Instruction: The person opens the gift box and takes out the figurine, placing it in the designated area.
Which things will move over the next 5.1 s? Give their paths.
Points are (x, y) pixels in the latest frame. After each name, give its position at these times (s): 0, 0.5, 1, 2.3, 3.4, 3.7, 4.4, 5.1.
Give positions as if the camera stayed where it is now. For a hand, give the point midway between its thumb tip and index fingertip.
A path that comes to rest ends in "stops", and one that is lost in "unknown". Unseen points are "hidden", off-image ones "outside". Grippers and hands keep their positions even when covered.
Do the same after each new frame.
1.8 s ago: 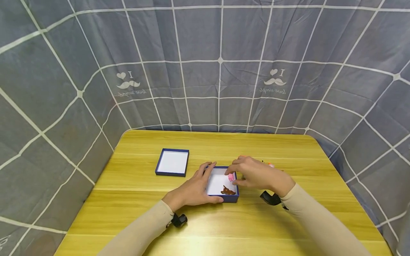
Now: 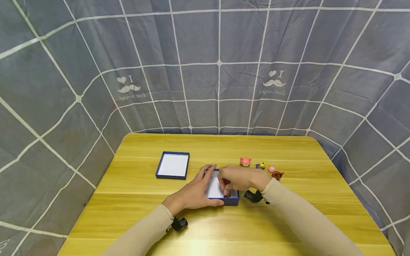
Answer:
small brown animal figurine: (227, 193) (223, 190) (220, 188) (227, 184) (237, 183) (239, 183) (245, 185) (249, 189)
right hand: (223, 193) (220, 189) (217, 188) (225, 186) (236, 183) (238, 184) (244, 185) (248, 188)

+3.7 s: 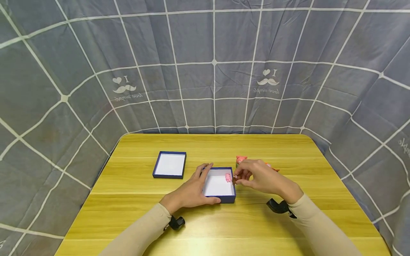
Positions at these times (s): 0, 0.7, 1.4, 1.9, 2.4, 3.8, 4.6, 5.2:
small brown animal figurine: (234, 180) (241, 182) (244, 186) stops
right hand: (234, 181) (240, 182) (244, 185) (244, 188) (244, 188) (230, 179) (224, 180) (219, 180)

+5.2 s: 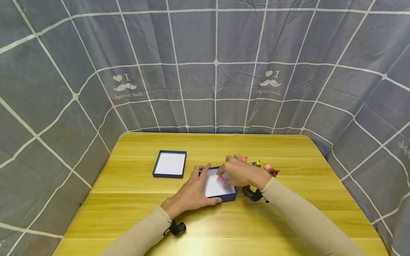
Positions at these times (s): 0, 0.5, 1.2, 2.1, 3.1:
small pink pig figurine: (221, 178) (215, 181) (211, 187) (212, 185) (230, 177)
right hand: (219, 182) (213, 182) (210, 189) (210, 187) (228, 181)

